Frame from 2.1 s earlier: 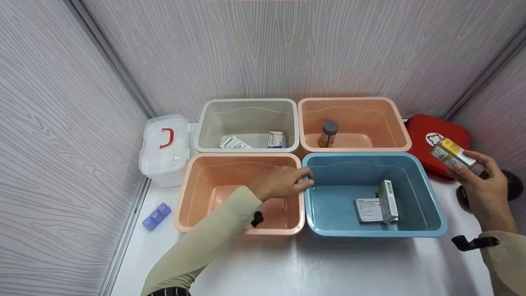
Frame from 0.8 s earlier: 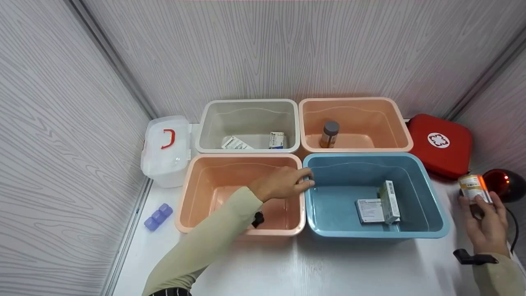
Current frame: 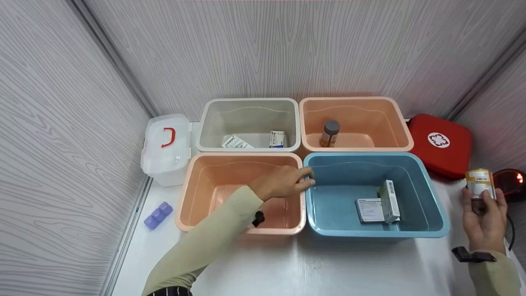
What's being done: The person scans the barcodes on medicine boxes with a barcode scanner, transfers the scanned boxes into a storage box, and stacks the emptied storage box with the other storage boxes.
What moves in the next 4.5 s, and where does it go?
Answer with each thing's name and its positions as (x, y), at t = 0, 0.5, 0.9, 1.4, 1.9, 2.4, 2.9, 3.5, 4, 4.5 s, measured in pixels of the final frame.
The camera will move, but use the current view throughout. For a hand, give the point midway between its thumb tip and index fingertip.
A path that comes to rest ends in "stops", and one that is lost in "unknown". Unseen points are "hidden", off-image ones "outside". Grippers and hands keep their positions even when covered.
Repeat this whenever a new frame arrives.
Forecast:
pill bottle with yellow and white label and gray cap: (481, 187) (483, 184) (471, 147) (398, 122) (375, 127) (346, 134) stops
red and white medicine box: (372, 210) (372, 210) (372, 210) (372, 210) (372, 210) (372, 210) (372, 210) (367, 222) (370, 213) (361, 179)
right hand: (485, 186) (486, 182) (468, 144) (397, 112) (376, 114) (357, 138) (354, 187) (359, 213) (361, 203) (359, 172)

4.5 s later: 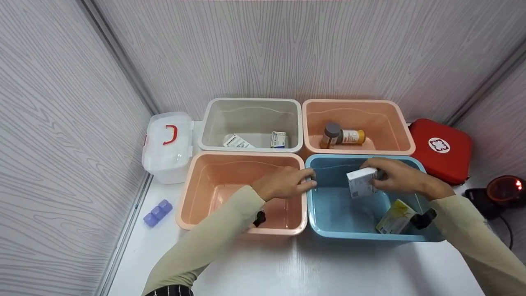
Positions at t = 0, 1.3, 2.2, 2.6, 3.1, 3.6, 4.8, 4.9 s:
red and white medicine box: (362, 183) (383, 160) (397, 159) (395, 159) (402, 158) (429, 155) (489, 174) (492, 173)
right hand: (360, 175) (382, 152) (401, 151) (402, 154) (409, 145) (432, 148) (492, 172) (494, 173)

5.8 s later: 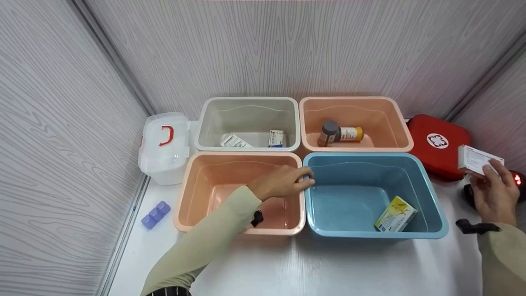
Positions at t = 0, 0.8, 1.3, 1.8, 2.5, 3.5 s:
red and white medicine box: (481, 162) (485, 164) (488, 165) (481, 164) (470, 163) (366, 88)

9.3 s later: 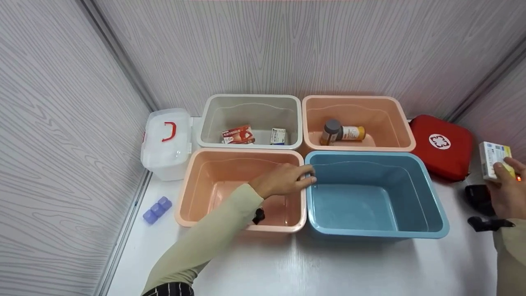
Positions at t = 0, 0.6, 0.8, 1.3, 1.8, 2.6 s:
yellow and white medicine box: (485, 157) (486, 168) (479, 168) (456, 140) (430, 108) (305, 113)

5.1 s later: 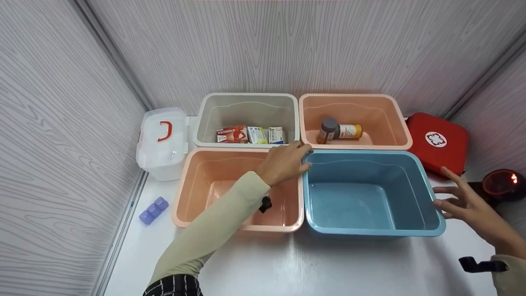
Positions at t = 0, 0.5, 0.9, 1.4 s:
blue plastic storage box: (372, 193) (371, 194) (380, 180) (393, 160)
left hand: (308, 155) (311, 156) (318, 139) (319, 122)
right hand: (431, 179) (426, 197) (441, 185) (468, 165)

